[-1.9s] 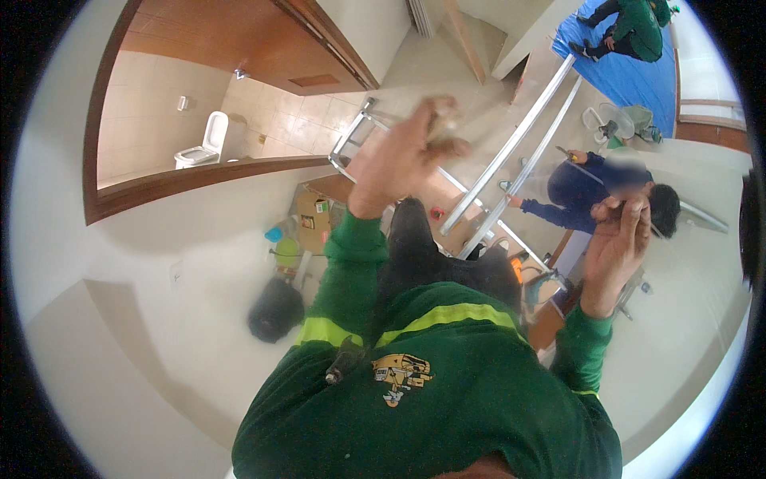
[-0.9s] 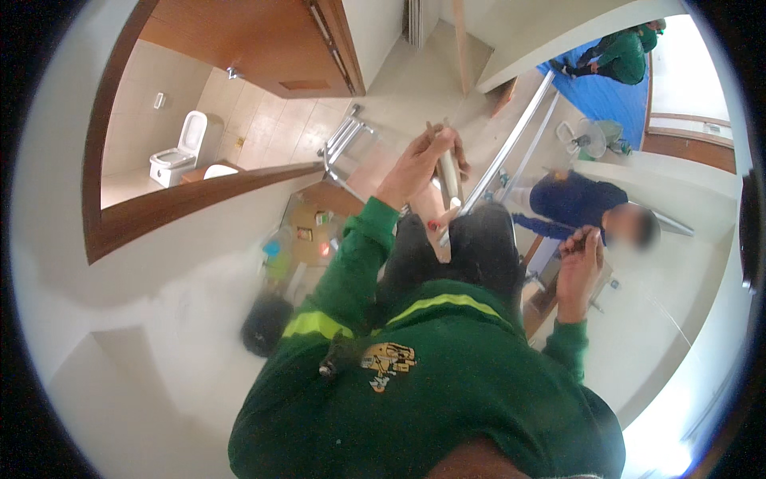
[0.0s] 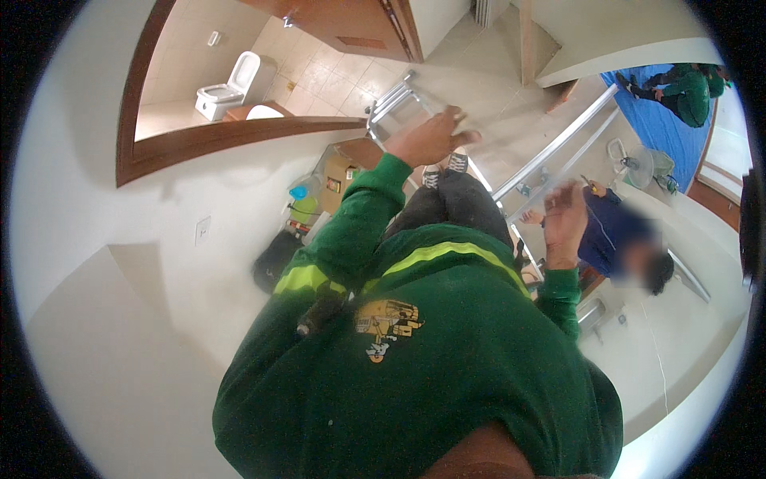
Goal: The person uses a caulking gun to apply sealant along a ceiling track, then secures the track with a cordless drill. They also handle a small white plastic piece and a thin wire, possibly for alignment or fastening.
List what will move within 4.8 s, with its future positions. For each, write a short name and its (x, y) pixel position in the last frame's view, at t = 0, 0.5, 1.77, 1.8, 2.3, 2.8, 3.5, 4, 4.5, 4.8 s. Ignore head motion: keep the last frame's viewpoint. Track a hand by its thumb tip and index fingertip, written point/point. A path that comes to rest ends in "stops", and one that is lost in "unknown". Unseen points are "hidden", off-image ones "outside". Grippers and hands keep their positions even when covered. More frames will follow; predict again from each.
wooden spool of white string: (456, 129) (424, 103) (433, 166) (437, 166) (432, 171) (443, 181) (459, 187) (477, 196) (470, 197) (471, 201)
left hand: (472, 136)/(454, 113) (412, 79)/(425, 82) (447, 123)/(445, 122) (449, 124)/(446, 123) (446, 128)/(443, 122) (438, 120)/(438, 117) (459, 161)/(452, 162) (437, 145)/(428, 149) (444, 163)/(430, 170) (442, 166)/(429, 171)
right hand: (580, 185)/(570, 183) (552, 169)/(544, 168) (425, 155)/(424, 162) (426, 157)/(426, 164) (425, 162)/(423, 170) (441, 168)/(440, 175) (448, 183)/(447, 185) (471, 193)/(472, 199) (468, 200)/(464, 206) (466, 211)/(463, 212)

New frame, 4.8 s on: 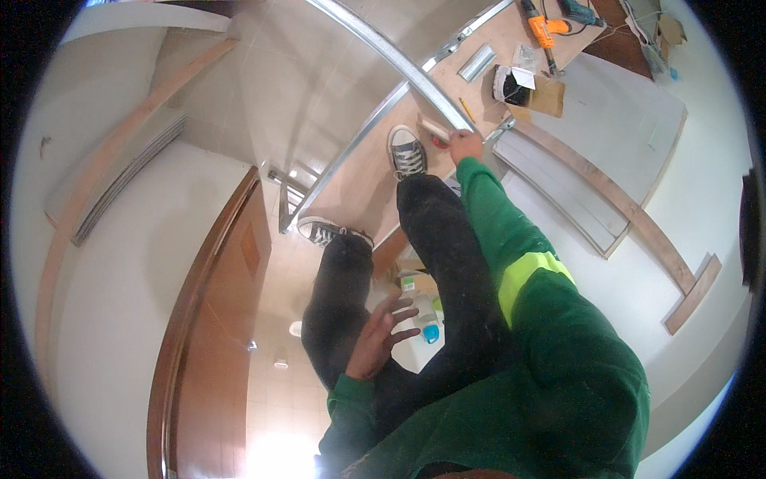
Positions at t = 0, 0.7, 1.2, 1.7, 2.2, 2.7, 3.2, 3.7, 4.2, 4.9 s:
black hand riveter with blue grips: hidden hidden hidden (336, 462) (411, 261) (353, 168) (363, 178) (366, 171) (370, 170) (370, 177)
orange cordless drill: (542, 28) (542, 28) (542, 28) (542, 28) (542, 28) (542, 28) (545, 26) (537, 22) (608, 109) (625, 306)
left hand: (390, 313)/(399, 291) (379, 309)/(388, 288) (323, 329)/(334, 292) outside/(383, 421) (405, 293)/(387, 263) (355, 167)/(343, 171) (358, 175)/(347, 176) (358, 173)/(345, 172) (360, 180)/(353, 174) (373, 218)/(365, 196)
right hand: (453, 132)/(454, 133) (437, 176)/(446, 173) outside outside (440, 255)/(443, 235) (542, 55)/(563, 46) (530, 36)/(555, 28) (527, 30)/(544, 19) (606, 113)/(604, 111) (623, 331)/(615, 301)

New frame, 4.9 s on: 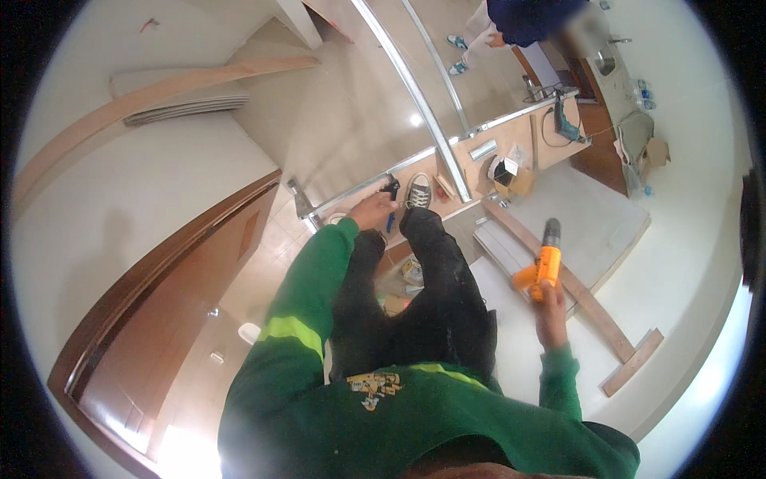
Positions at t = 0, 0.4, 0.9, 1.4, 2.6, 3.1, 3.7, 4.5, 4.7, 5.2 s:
black hand riveter with blue grips: (391, 196) (366, 203) (366, 203) (366, 203) hidden hidden hidden hidden hidden hidden
orange cordless drill: (546, 263) (454, 301) (237, 454) hidden hidden hidden hidden hidden hidden hidden
left hand: (397, 207)/(392, 197) (429, 244)/(449, 217) unknown
right hand: (547, 282)/(541, 272) (474, 358)/(468, 278) (251, 388)/(184, 363) unknown

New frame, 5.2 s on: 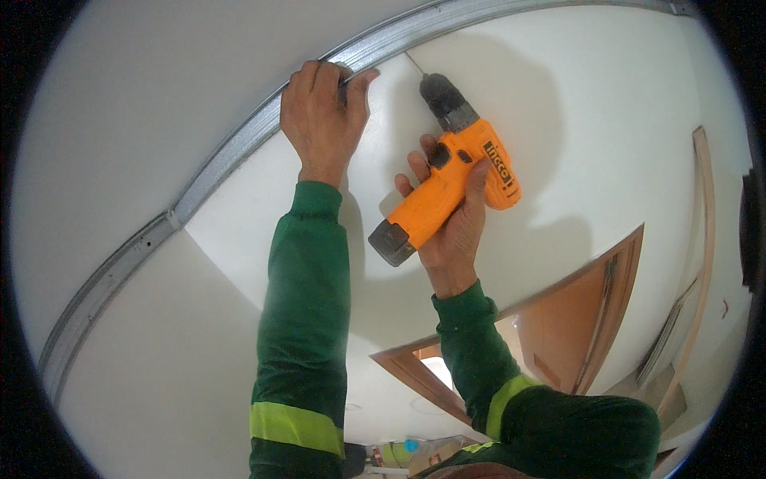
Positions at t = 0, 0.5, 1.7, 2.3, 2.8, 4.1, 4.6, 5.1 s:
right hand: (494, 161)/(450, 142) (482, 161)/(442, 146) (435, 156)/(424, 152) (441, 149)/(431, 152) (432, 151)/(426, 153) (430, 151)/(427, 149) (431, 151)/(425, 153) (437, 152)/(429, 151)

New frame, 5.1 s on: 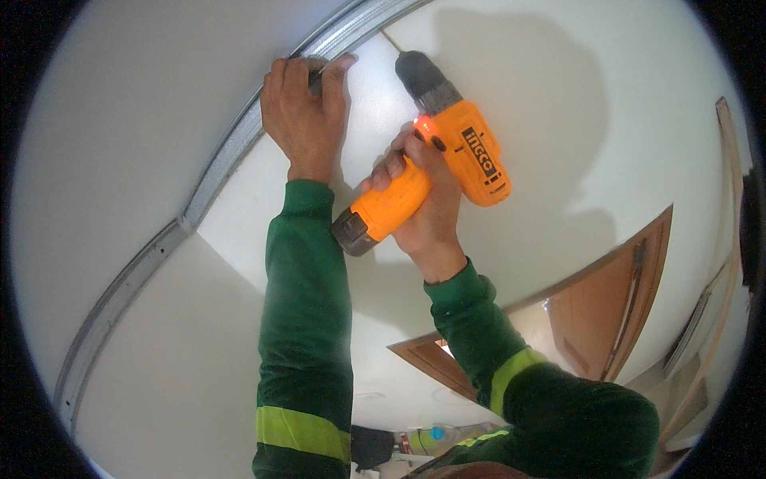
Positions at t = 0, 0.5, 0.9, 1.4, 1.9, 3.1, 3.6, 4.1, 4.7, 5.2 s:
right hand: (414, 141)/(407, 141) (410, 143)/(407, 139) (410, 139)/(406, 143) (406, 139)/(404, 141) (408, 139)/(402, 142) (406, 141)/(402, 141) (412, 135)/(402, 136) (429, 134)/(414, 137) (413, 142)/(404, 144) (415, 142)/(403, 143)

